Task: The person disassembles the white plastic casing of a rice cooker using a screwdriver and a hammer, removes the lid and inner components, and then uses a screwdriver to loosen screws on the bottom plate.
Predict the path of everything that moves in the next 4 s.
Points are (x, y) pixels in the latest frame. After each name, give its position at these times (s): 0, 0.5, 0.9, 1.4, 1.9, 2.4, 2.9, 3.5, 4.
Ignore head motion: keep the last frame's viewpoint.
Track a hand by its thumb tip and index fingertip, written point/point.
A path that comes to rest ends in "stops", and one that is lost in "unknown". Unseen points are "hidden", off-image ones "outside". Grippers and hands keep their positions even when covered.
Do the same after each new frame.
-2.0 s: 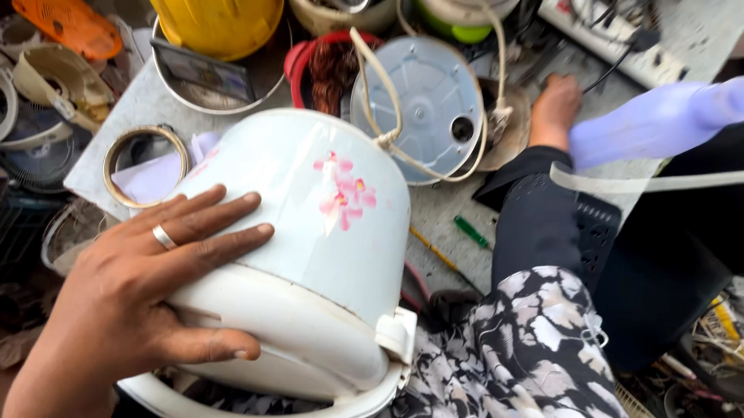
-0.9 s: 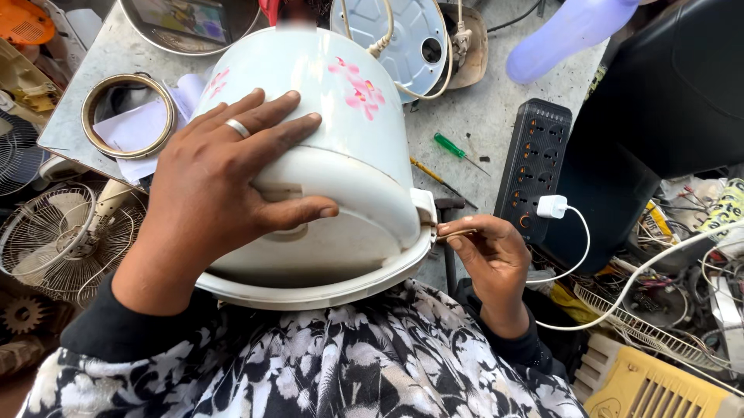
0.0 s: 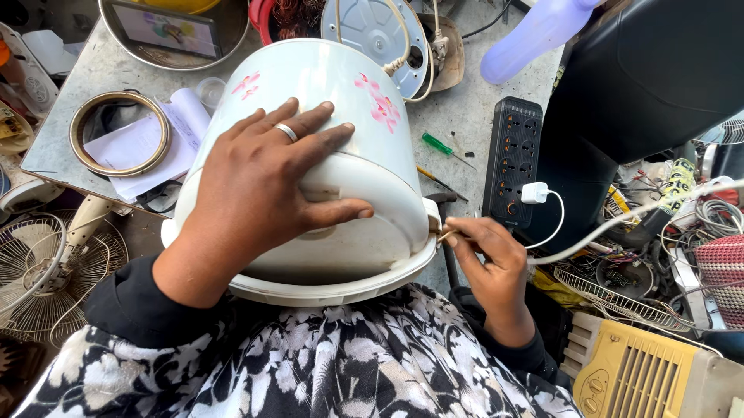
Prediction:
white floral rice cooker body: (314, 134) (302, 126) (314, 130) (328, 145) (327, 161) (316, 165) (310, 160) (306, 155) (302, 153)
white cooker lid with handle: (325, 242) (309, 239) (338, 254) (346, 269) (331, 289) (371, 284) (374, 275) (366, 279) (368, 276)
dark-handled claw hammer: (444, 207) (444, 207) (444, 207) (444, 207) (444, 207) (444, 207) (435, 211) (442, 271) (429, 267)
thin metal nail: (446, 233) (428, 237) (422, 243) (429, 251) (429, 266) (423, 264) (419, 249) (419, 249) hidden
left hand: (364, 214)/(341, 133) (367, 218)/(351, 134) (367, 251)/(361, 182) (376, 276)/(372, 215) (379, 280)/(407, 237) (372, 285)/(397, 245) (371, 275)/(396, 236) (382, 267)/(396, 231) (374, 269)/(394, 231)
right hand: (446, 236)/(447, 218) (433, 246)/(433, 228) (416, 256)/(417, 245) (408, 256)/(413, 248) (404, 267)/(410, 255) (410, 263)/(411, 250) (431, 249)/(448, 225) (431, 318)/(448, 288) (429, 319)/(443, 296)

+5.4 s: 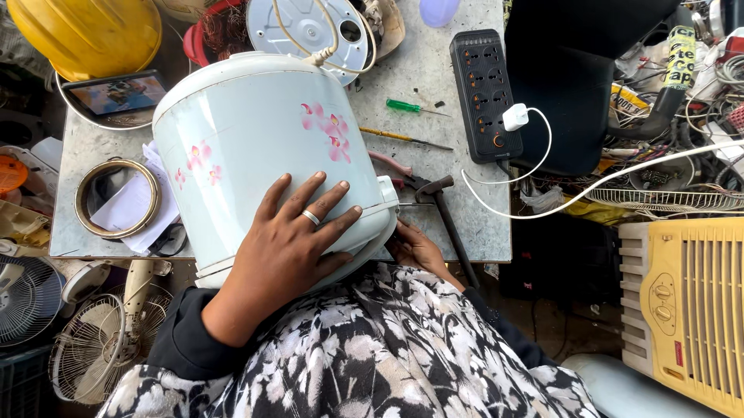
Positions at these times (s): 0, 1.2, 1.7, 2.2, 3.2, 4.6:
white floral rice cooker body: (265, 163) (255, 167) (258, 169) (252, 157) (242, 172) (271, 182)
white cooker lid with handle: (343, 253) (315, 259) (326, 255) (329, 242) (290, 262) (266, 159)
thin metal nail: hidden (408, 241) (412, 210) (402, 201) hidden hidden
left hand: (349, 256)/(357, 211) (312, 282)/(308, 240) (323, 278)/(323, 234) (331, 265)/(334, 221) (260, 299)/(187, 257) (234, 78)/(221, 30)
right hand: (401, 222)/(391, 217) (394, 229)/(383, 212) (398, 223)/(399, 211) (394, 208)/(395, 199) (373, 196)/(352, 197) (422, 235)/(417, 220)

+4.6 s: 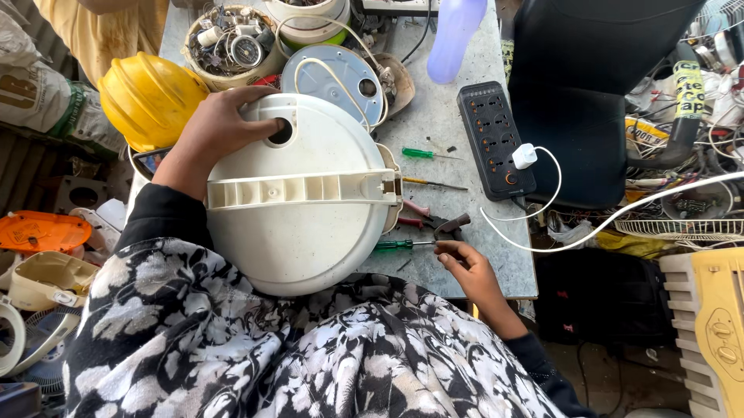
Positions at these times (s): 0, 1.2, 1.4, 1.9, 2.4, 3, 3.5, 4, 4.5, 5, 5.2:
white floral rice cooker body: (305, 215) (295, 203) (304, 205) (311, 197) (302, 197) (305, 229) (280, 298) (297, 264) (311, 250) (276, 219) (281, 219)
white cooker lid with handle: (300, 195) (292, 186) (301, 184) (306, 174) (300, 176) (295, 187) (285, 184) (321, 182) (343, 178) (328, 154) (331, 149)
left hand: (277, 128)/(267, 94) (195, 249)/(158, 222) (209, 249)/(227, 232) (214, 242)/(230, 216) (219, 243)/(227, 218) (219, 264)/(222, 225) (231, 253)/(145, 188) (278, 200)/(231, 168) (309, 193)/(301, 156) (396, 213)/(394, 209) (400, 200)/(393, 203)
right hand: (442, 257)/(437, 245) (417, 221)/(415, 199) (403, 195)/(404, 159) (411, 236)/(411, 223) (431, 201)/(429, 193) (388, 135)/(364, 144) (366, 226)/(343, 233) (381, 247)/(367, 254) (413, 226)/(407, 220) (400, 217)/(395, 205) (410, 220)/(411, 203)

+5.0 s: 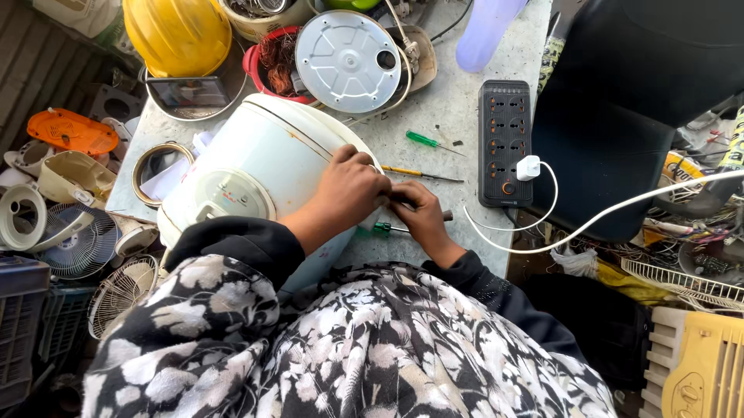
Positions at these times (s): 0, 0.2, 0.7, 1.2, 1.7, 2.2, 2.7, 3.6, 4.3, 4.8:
white floral rice cooker body: (256, 186) (261, 187) (276, 191) (289, 198) (290, 206) (290, 208) (287, 203) (282, 206) (262, 195) (289, 211)
white cooker lid with handle: (320, 128) (323, 123) (344, 119) (349, 120) (346, 124) (344, 124) (347, 124) (343, 139) (338, 133) (341, 142)
dark-handled claw hammer: (446, 216) (450, 217) (457, 218) (480, 213) (478, 187) (490, 170) (464, 198) (450, 207) (450, 207) hidden
left hand: (382, 200)/(381, 195) (389, 188)/(381, 189) (402, 179)/(397, 173) (406, 179)/(399, 177) (403, 187)/(402, 187) (407, 187)/(400, 187) (406, 184)/(404, 180) (365, 207)/(339, 147) (350, 205)/(321, 144) (247, 217)/(205, 186)
right hand: (389, 204)/(386, 191) (399, 208)/(405, 191) (461, 246)/(464, 219) (479, 231)/(476, 208) (477, 210)/(467, 174) (485, 194)/(482, 160) (475, 219)/(468, 194) (410, 161)/(409, 158) (399, 201)/(397, 191) (367, 152)/(363, 151)

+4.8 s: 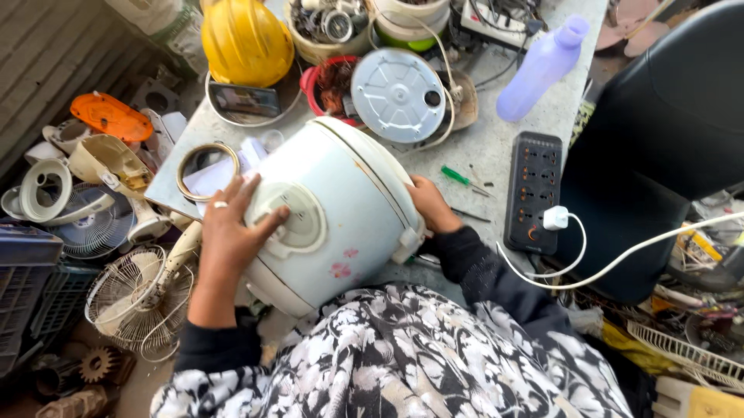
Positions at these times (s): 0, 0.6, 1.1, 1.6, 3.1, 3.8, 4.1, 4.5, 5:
white floral rice cooker body: (320, 218) (269, 262) (256, 291) (249, 307) (332, 196) (335, 184) (335, 180) (337, 174) (334, 164)
white cooker lid with handle: (378, 168) (522, 88) (445, 181) (447, 210) (467, 35) outside outside outside outside
left hand: (287, 214)/(255, 178) (221, 317)/(183, 288) (159, 360)/(158, 333) (246, 308)/(191, 259) (312, 251)/(307, 248) unknown
right hand: (399, 182)/(395, 181) (419, 163)/(415, 155) (430, 147)/(421, 139) (461, 182)/(447, 174) (486, 79)/(464, 72) outside outside/(376, 1) outside (435, 112)/(427, 93)

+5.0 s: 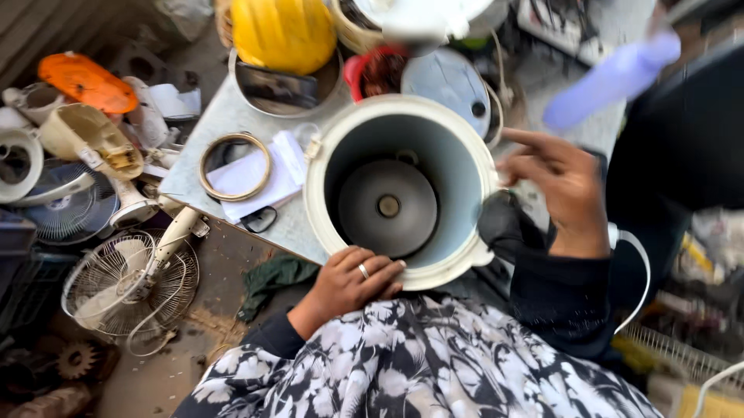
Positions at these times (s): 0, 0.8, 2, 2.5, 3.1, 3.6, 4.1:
white floral rice cooker body: (399, 194) (428, 194) (431, 194) (435, 211) (440, 217) (443, 214) (453, 217)
green screwdriver with steel shaft: hidden hidden (522, 241) (528, 165) stops
left hand: (399, 281)/(398, 262) (387, 287)/(386, 256) (373, 281)/(376, 241) (405, 313)/(402, 278) (367, 227)/(342, 186) (361, 238)/(341, 199) (386, 218)/(392, 187)
right hand: (524, 158)/(514, 134) (720, 216)/(695, 202) (501, 256)/(510, 245) (524, 246)/(528, 224) (524, 225)/(542, 194) (538, 207)/(552, 196) (504, 221)/(509, 206)

